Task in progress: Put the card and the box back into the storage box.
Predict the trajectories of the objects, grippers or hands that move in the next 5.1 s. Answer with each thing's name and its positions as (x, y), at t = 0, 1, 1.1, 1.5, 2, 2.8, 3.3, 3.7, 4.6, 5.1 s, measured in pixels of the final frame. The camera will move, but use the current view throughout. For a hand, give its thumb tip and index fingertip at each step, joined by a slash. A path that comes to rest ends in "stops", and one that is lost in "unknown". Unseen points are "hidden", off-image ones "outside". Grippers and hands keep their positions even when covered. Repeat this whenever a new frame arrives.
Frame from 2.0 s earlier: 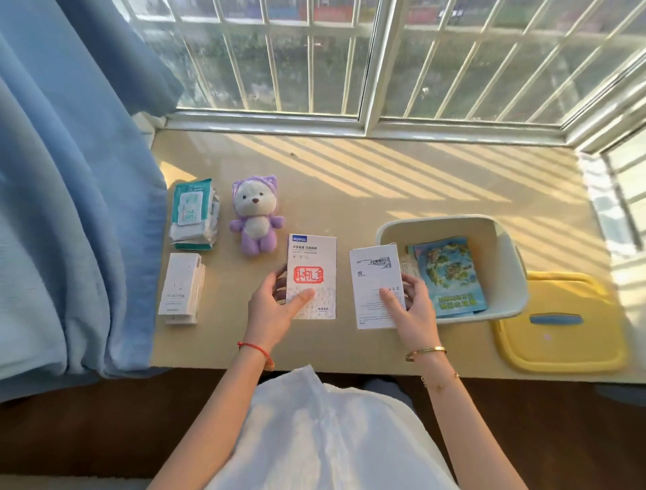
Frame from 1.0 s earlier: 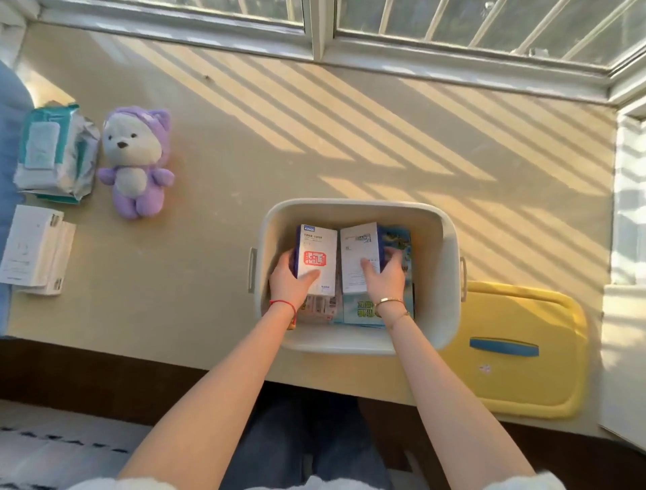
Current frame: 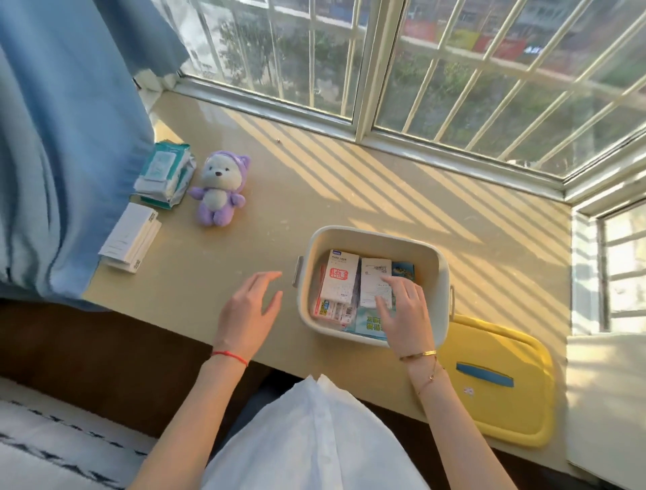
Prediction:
long white box with line drawing: (127, 231) (127, 231) (127, 231) (127, 231) (127, 231) (153, 241) (127, 239) (135, 263) (383, 278) (373, 285)
long white box with barcode: (144, 245) (144, 245) (144, 245) (144, 245) (144, 245) (140, 243) (104, 229) (100, 229) (342, 274) (344, 278)
left hand: (278, 294)/(280, 275) outside outside outside/(1, 221) (74, 230)/(79, 219) (127, 251)/(123, 231) (83, 236)/(88, 210) (69, 240)/(86, 209) (344, 288)/(330, 263) (347, 289)/(332, 271)
right hand: (379, 299)/(383, 279) (104, 302)/(113, 283) (90, 293)/(104, 275) (91, 238)/(115, 228) (115, 226)/(152, 222) (150, 244)/(171, 239) (128, 242)/(151, 233) (138, 266)/(165, 255) (389, 277)/(402, 269) (373, 285)/(387, 279)

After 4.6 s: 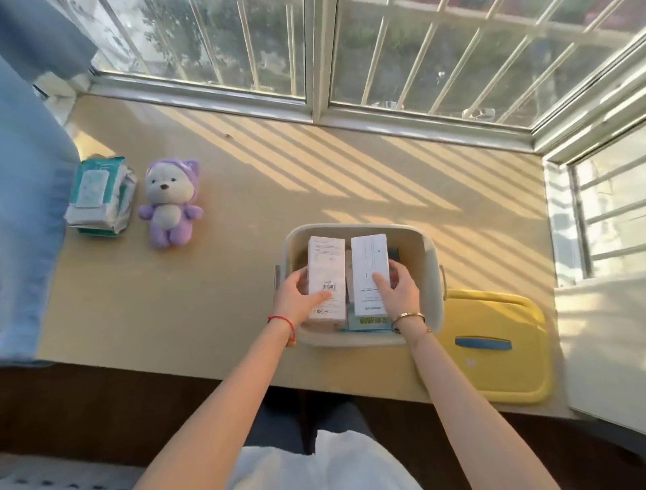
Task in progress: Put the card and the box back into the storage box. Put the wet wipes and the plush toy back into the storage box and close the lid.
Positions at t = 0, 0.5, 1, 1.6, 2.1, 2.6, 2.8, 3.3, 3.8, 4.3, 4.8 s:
teal and white wet wipes pack: (95, 192) (95, 192) (95, 192) (95, 192) (95, 192) (95, 192) (95, 192) (97, 189) (116, 202) (120, 209) (124, 238)
teal and white wet wipes pack: (124, 202) (124, 202) (124, 202) (124, 202) (124, 202) hidden hidden hidden (108, 199) (97, 215) (46, 223)
left hand: (330, 295)/(311, 269) (334, 290)/(315, 272) (308, 281)/(300, 261) (153, 358)/(150, 332) outside outside outside (51, 208)/(53, 197) (96, 214)/(87, 205) (80, 228)/(73, 218) (7, 248)/(4, 230)
right hand: (377, 272)/(388, 260) (360, 279)/(373, 269) (376, 285)/(381, 268) (335, 311)/(336, 289) (165, 308)/(172, 284) (41, 241)/(63, 227) (48, 199)/(81, 190) (90, 195)/(116, 197) (111, 211)/(131, 203) (115, 219)/(131, 211) (113, 252)/(136, 245)

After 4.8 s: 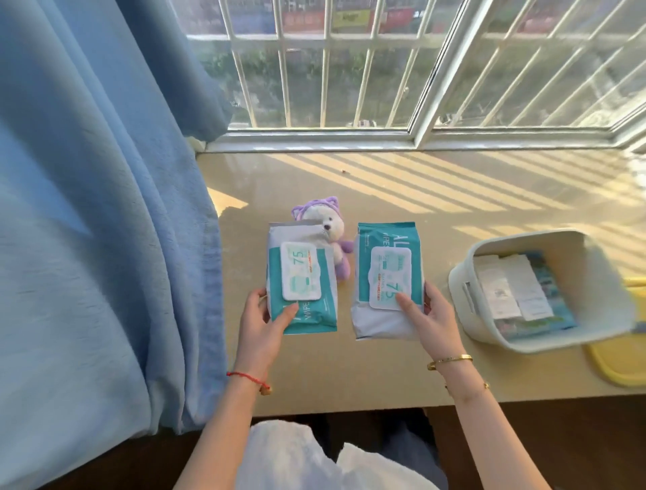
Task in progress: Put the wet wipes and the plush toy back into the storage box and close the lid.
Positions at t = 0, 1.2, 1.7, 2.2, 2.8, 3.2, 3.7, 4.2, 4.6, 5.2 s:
teal and white wet wipes pack: (388, 280) (553, 282) (544, 286) (538, 289) stops
teal and white wet wipes pack: (302, 278) (509, 292) (502, 296) stops
purple and white plush bear: (327, 234) (327, 234) (327, 234) (327, 234) (327, 234) (327, 234) (324, 241) (414, 278) (570, 293) (585, 285)
left hand: (296, 306)/(279, 290) (526, 313)/(507, 301) (515, 315)/(494, 301) (504, 326)/(493, 310) (308, 328)/(300, 313) (272, 304)/(268, 289) (276, 305)/(273, 292) (325, 313)/(323, 298) (467, 316)/(466, 300) (567, 320)/(556, 305)
right hand: (397, 293)/(402, 284) (563, 289)/(562, 284) (557, 296)/(557, 283) (575, 301)/(570, 278) (401, 275)/(402, 254) (327, 260)/(345, 246) (322, 258)/(336, 244) (415, 298)/(430, 280) (573, 315)/(584, 296) (589, 301)/(591, 287)

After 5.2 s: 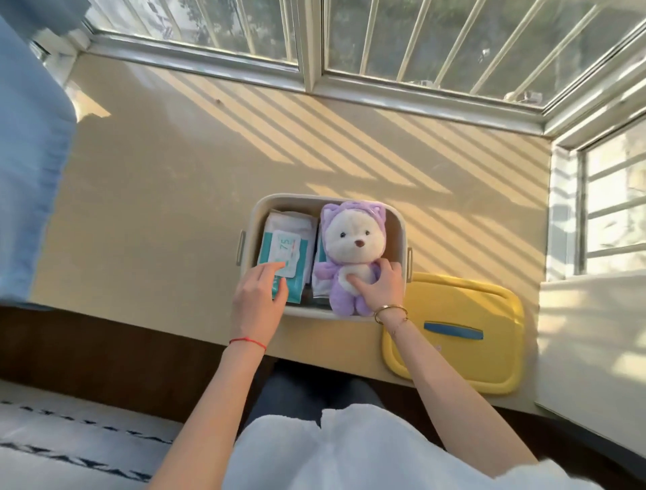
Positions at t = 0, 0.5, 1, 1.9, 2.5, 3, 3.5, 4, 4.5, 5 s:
purple and white plush bear: (352, 260) (357, 260) (375, 263) (375, 263) (375, 263) (375, 263) hidden hidden hidden hidden
yellow lid with blue handle: (453, 330) (453, 330) (453, 330) (448, 330) (480, 377) (426, 331) (332, 254) stops
left hand: (281, 282)/(282, 266) (301, 277)/(302, 261) (363, 337)/(368, 322) (404, 344)/(382, 320) (420, 394)/(398, 360) (351, 363)/(317, 329) (261, 278)/(235, 249) (245, 246)/(239, 233) (250, 248)/(243, 237) (252, 239)/(238, 226)
right hand: (348, 277)/(370, 266) (356, 285)/(381, 266) (479, 362)/(497, 351) (509, 355)/(523, 350) (562, 418)/(582, 410) (526, 370)/(546, 349) (409, 274)/(427, 256) (402, 265)/(416, 255) (401, 261)/(412, 255) (397, 262)/(425, 254)

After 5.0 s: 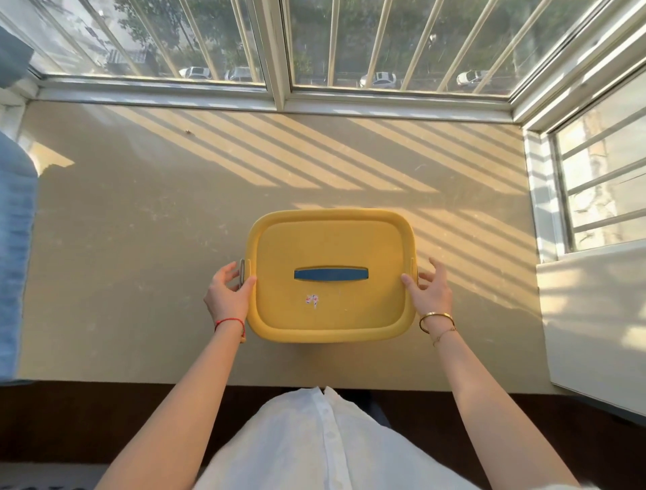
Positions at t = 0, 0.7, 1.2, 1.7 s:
yellow lid with blue handle: (331, 274) (330, 274) (330, 272) (349, 235)
cream plastic storage box: (331, 287) (331, 287) (330, 285) (350, 247)
left hand: (253, 276)/(235, 264) (255, 276)/(245, 276) (256, 281)/(238, 267) (277, 238)/(261, 220)
right hand: (402, 274)/(427, 261) (402, 273)/(412, 277) (403, 271)/(411, 274) (421, 242)/(428, 247)

